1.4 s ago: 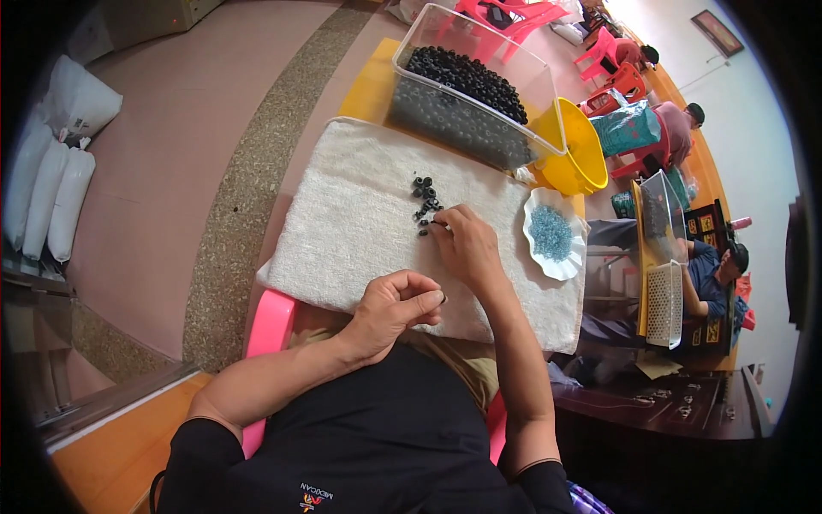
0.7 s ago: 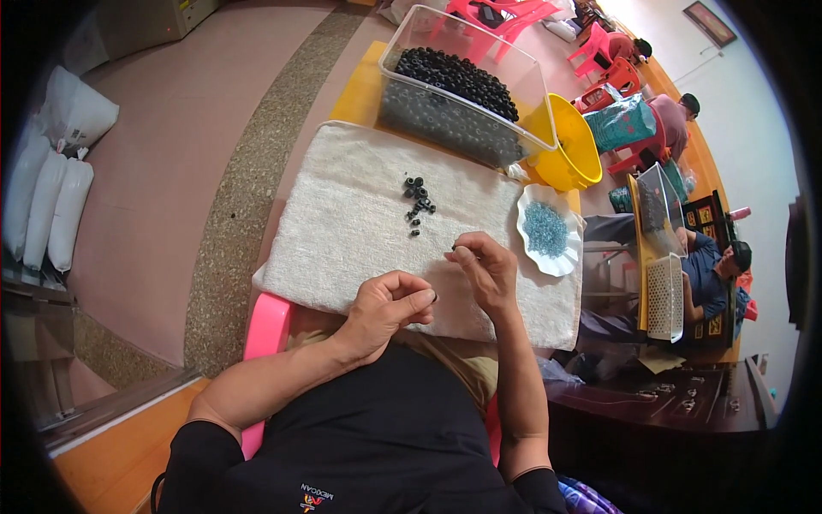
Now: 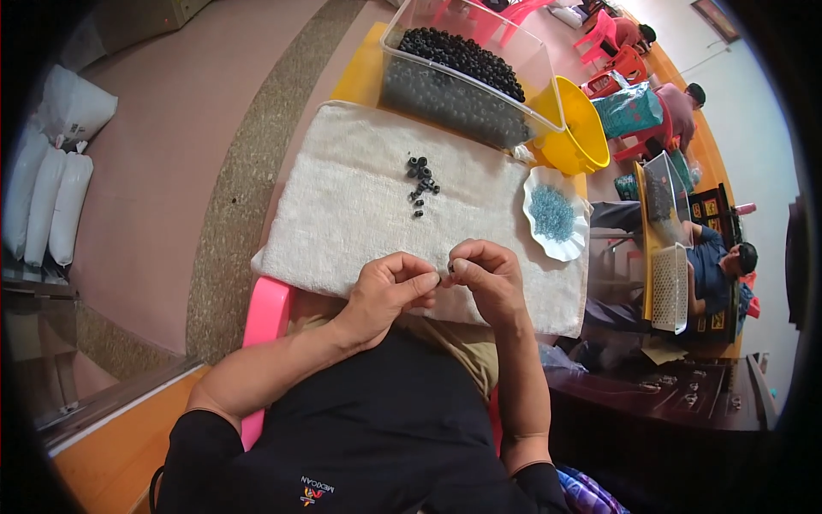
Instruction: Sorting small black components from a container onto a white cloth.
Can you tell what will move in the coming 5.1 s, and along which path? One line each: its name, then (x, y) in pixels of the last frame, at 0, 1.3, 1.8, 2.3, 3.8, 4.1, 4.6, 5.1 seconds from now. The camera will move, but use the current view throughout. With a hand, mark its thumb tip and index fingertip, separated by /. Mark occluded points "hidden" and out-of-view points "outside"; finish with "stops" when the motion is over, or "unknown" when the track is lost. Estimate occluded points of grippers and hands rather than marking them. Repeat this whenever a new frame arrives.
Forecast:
left hand: (431, 277)/(432, 275) (438, 295)/(440, 290) (433, 290)/(435, 283) (431, 285)/(429, 278) (433, 282)/(433, 278) stops
right hand: (459, 262)/(455, 257) (447, 286)/(446, 283) (448, 286)/(449, 278) (437, 296)/(450, 275) (596, 144)/(599, 142) (530, 163)/(531, 156) (437, 198)/(440, 183) (430, 179)/(437, 171)

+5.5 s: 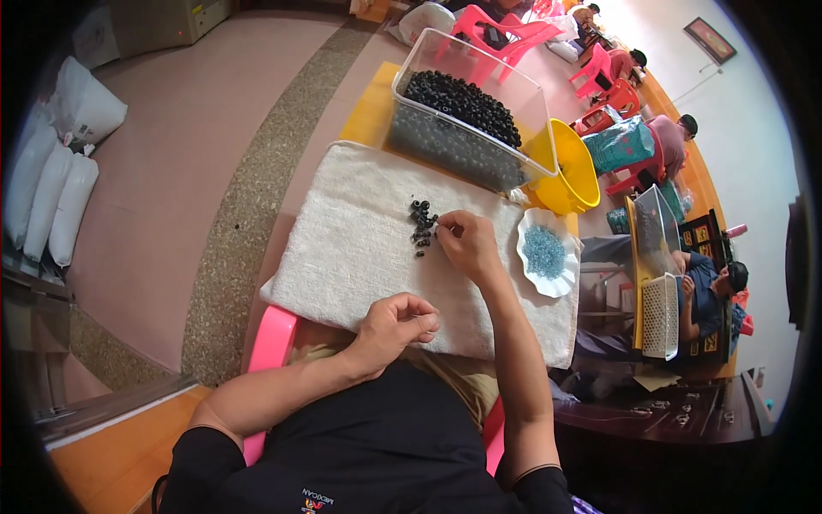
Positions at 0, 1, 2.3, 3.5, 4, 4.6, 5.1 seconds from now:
small black plastic cap: hidden (444, 264) hidden (436, 320) stops
tiny translucent blue piece: hidden hidden hidden hidden hidden (541, 274) (495, 297)
right hand: (440, 229)/(442, 221) (446, 274)/(449, 264) (428, 335)/(435, 317) (526, 286)/(535, 271) (526, 283)/(529, 273) (543, 280)/(545, 272) (503, 300)/(503, 293)

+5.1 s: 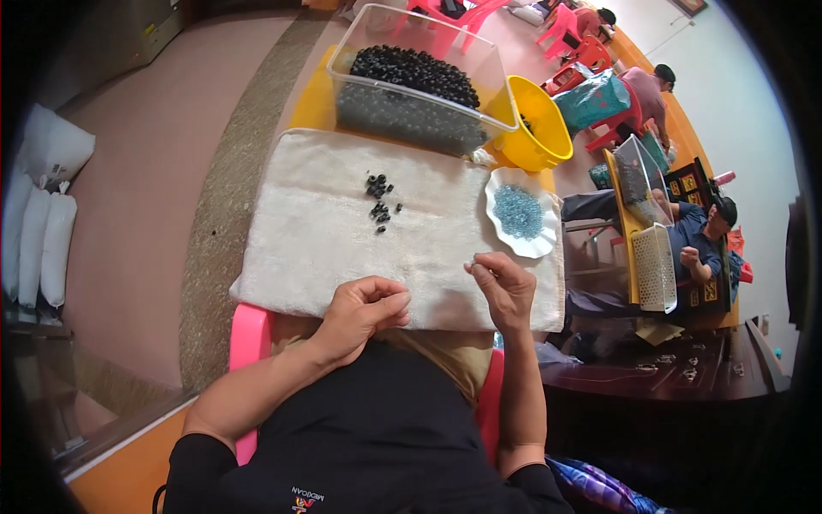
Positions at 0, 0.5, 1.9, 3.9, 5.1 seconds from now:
tiny translucent blue piece: (470, 265) (420, 294) hidden hidden hidden
left hand: (402, 298)/(404, 293) (411, 303)/(417, 296) (407, 297)/(408, 300) (418, 329)/(417, 318) (402, 293)/(396, 288)
right hand: (478, 266)/(478, 260) (424, 302)/(422, 296) (431, 288)/(433, 282) (427, 328)/(425, 325) (406, 213)/(403, 209)

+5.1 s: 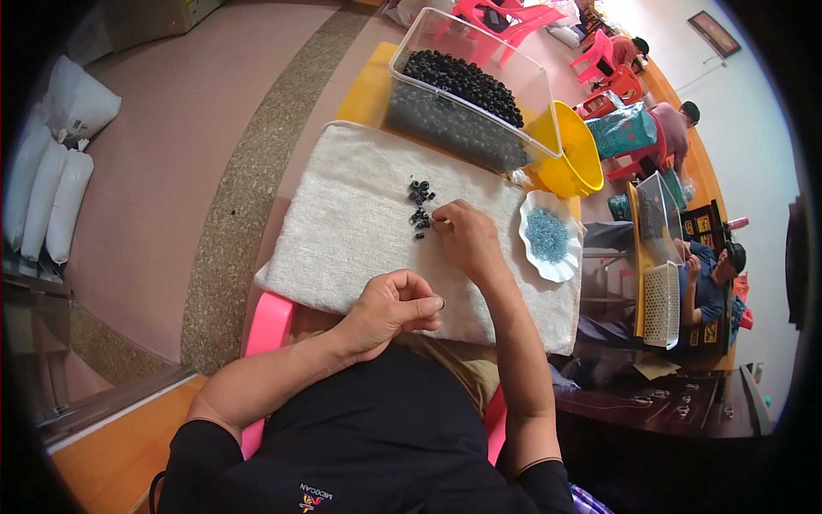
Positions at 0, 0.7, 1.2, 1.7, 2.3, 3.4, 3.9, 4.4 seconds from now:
small black plastic cap: hidden (433, 291) (438, 301) (439, 306) (439, 308) hidden (466, 279) hidden
small black plastic insert: (435, 221) (438, 289) (441, 297) (442, 302) (441, 307) hidden (468, 280) hidden
right hand: (442, 223)/(439, 218) (443, 295)/(440, 284) (445, 307)/(441, 298) (448, 309)/(444, 301) (448, 309)/(445, 300) (431, 329)/(447, 301) (467, 290)/(471, 275) (594, 166)/(605, 164)

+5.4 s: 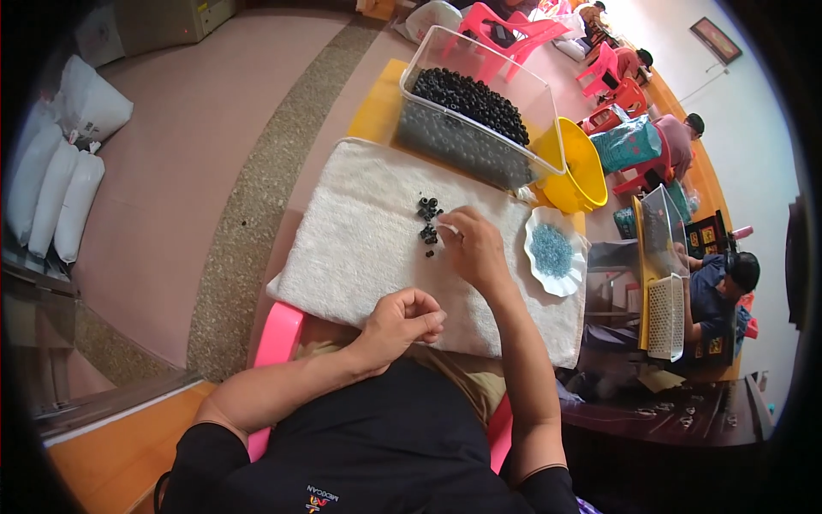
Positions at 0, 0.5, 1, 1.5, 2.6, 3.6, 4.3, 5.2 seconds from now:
small black plastic cap: hidden (439, 213) (452, 250) (438, 301) (442, 315) (441, 318) hidden (442, 317)
right hand: (444, 234)/(442, 223) (443, 222)/(440, 208) (451, 258)/(456, 247) (437, 309)/(441, 299) (544, 291)/(554, 273) (539, 290)/(551, 275) (542, 293)/(546, 285) (558, 283)/(557, 275)

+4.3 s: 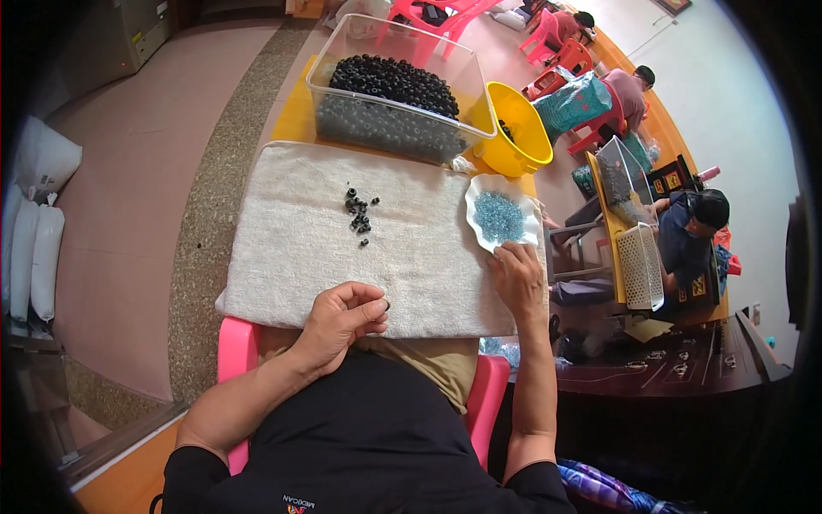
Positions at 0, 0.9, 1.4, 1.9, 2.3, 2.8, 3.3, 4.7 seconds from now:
right hand: (497, 262)/(499, 254) (513, 249)/(510, 242) (513, 244)/(513, 236) (512, 244)/(513, 236) (511, 245)/(511, 239) (498, 249)/(499, 243) (495, 251)/(499, 245) (502, 245)/(502, 237)

